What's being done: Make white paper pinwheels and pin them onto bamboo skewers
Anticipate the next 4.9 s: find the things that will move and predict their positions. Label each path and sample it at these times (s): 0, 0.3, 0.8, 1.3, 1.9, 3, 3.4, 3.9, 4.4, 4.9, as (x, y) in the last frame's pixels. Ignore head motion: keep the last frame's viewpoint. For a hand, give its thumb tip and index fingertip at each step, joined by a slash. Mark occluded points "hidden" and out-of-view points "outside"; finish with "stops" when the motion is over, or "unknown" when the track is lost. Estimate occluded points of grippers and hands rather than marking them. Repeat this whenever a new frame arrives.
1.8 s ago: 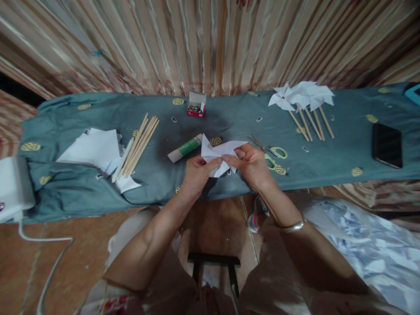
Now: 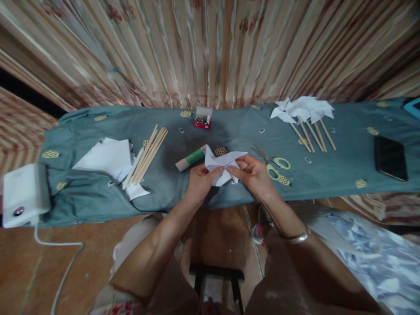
white paper pinwheel: (224, 166) (214, 161) (192, 151) (190, 155) (189, 155) (189, 154) (187, 151) (196, 152) (200, 153) (205, 155)
left hand: (227, 167)/(223, 167) (218, 161)/(215, 160) (195, 151)/(194, 151) (192, 155)/(193, 156) (190, 155)/(192, 156) (190, 154)/(192, 156) (190, 152)/(189, 151) (200, 152)/(196, 152) (202, 154)/(200, 153) (208, 156)/(206, 155)
right hand: (227, 170)/(228, 161) (234, 157)/(229, 157) (223, 141)/(222, 142) (203, 117)/(201, 121) (201, 121)/(199, 124) (206, 117)/(202, 120) (224, 147)/(221, 150) (237, 157)/(232, 157) (230, 160)/(230, 164) (230, 165)/(228, 168)

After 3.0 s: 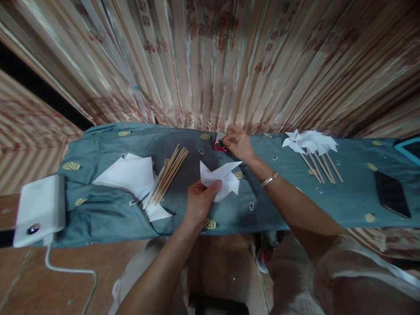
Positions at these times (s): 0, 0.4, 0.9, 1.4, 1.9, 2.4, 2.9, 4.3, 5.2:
white paper pinwheel: (220, 180) (218, 177) (225, 177) (228, 178) (233, 181) (236, 183) (251, 190) (254, 194) (253, 195)
metal thumbtack: hidden hidden hidden (247, 185) (248, 188) (251, 191) (254, 196) stops
left hand: (224, 182)/(221, 181) (222, 179)/(218, 176) (230, 179)/(224, 177) (231, 180)/(226, 178) (237, 183)/(233, 181) (240, 185)/(237, 182) (255, 192)/(248, 191) (258, 197)/(251, 196) (261, 198)/(251, 197)
right hand: (226, 141)/(222, 143) (245, 172)/(242, 175) (257, 183)/(252, 182) (249, 184)/(249, 189) (249, 189)/(247, 193) (252, 191)/(250, 194) (256, 200)/(257, 201) (259, 199)/(260, 202) (257, 199)/(260, 200)

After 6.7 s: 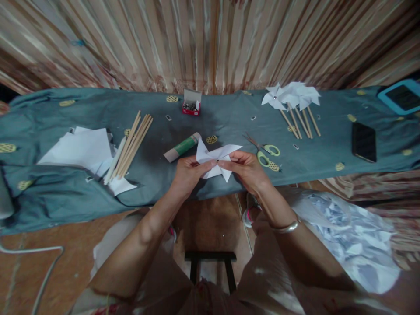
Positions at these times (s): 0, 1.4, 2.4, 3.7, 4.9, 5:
white paper pinwheel: (217, 161) (218, 161) (218, 162) (220, 155) (246, 152) (251, 156)
bamboo skewer: hidden hidden hidden hidden (159, 152) (177, 158)
left hand: (220, 162)/(215, 161) (221, 163)/(217, 161) (221, 161)/(216, 163) (153, 140)/(155, 139) (163, 154)/(160, 151) (180, 170)/(176, 167)
right hand: (218, 164)/(220, 160) (219, 162)/(222, 163) (219, 166)/(218, 165) (221, 155)/(221, 154) (250, 156)/(254, 159) (254, 160)/(259, 163)

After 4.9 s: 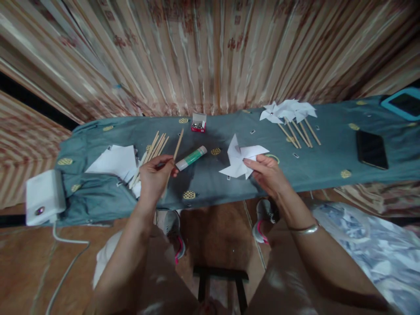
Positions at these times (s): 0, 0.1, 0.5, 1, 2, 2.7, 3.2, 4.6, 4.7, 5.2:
white paper pinwheel: (241, 159) (245, 162) (222, 203) (216, 193) (214, 187) (215, 187) (215, 186) (215, 181) stops
bamboo skewer: (173, 161) (187, 166) (211, 207) (214, 208) (213, 211) (214, 211) (214, 214) (217, 218) stops
left hand: (176, 163)/(174, 161) (189, 175)/(186, 173) (212, 208)/(213, 212) (214, 208)/(215, 213) (214, 208)/(213, 212) (214, 207)/(213, 213) (216, 208)/(216, 211) (221, 211)/(217, 212) stops
right hand: (244, 162)/(249, 165) (247, 165)/(254, 169) (227, 203)/(225, 202) (222, 192)/(220, 194) (223, 185)/(217, 187) (222, 185)/(217, 187) (218, 184)/(216, 185) (216, 184)/(220, 179) stops

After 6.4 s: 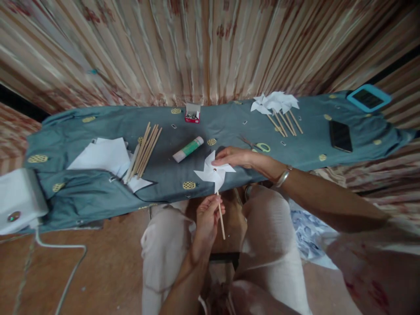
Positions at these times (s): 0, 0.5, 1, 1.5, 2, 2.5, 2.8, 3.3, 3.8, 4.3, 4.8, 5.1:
white paper pinwheel: (215, 170) (218, 154) (233, 119) (239, 125) (231, 130) (228, 117) (223, 113) (218, 109) (227, 113) (227, 110) stops
bamboo skewer: (219, 205) (223, 195) (233, 158) (234, 161) (225, 165) (223, 150) (219, 146) (216, 142) stops
metal thumbtack: (215, 170) (218, 154) (233, 119) (238, 125) (231, 130) (228, 117) (223, 114) (218, 109) (227, 113) (226, 112) stops
left hand: (223, 197)/(219, 199) (227, 185)/(222, 187) (239, 152)/(231, 155) (240, 163)/(235, 164) (229, 171)/(225, 171) (228, 156)/(223, 157) (223, 153)/(219, 152) (219, 149)/(216, 149) stops
right hand: (210, 166)/(215, 168) (231, 129)/(225, 140) (244, 143)/(237, 145) (235, 145)/(232, 145) (252, 123)/(245, 130) (243, 119)/(242, 127) (235, 118)/(235, 127) (229, 121)/(224, 129) (250, 103)/(249, 110) (242, 109)/(242, 114) (235, 117)/(233, 123) (237, 117)/(233, 123)

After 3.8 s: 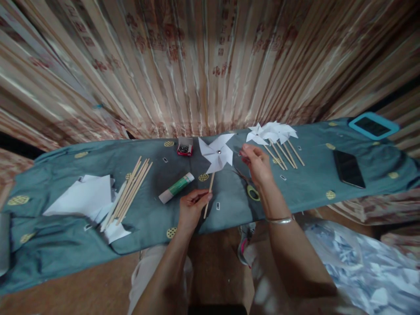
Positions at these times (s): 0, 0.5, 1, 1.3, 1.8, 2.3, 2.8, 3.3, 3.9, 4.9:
right hand: (243, 144)/(243, 148) (233, 152)/(234, 154) (225, 162)/(224, 164) (227, 163)/(225, 164) (224, 164)/(221, 166) (236, 148)/(237, 155) (230, 157)/(231, 159) (224, 163)/(224, 166) (232, 152)/(232, 155) (220, 161)/(222, 161)

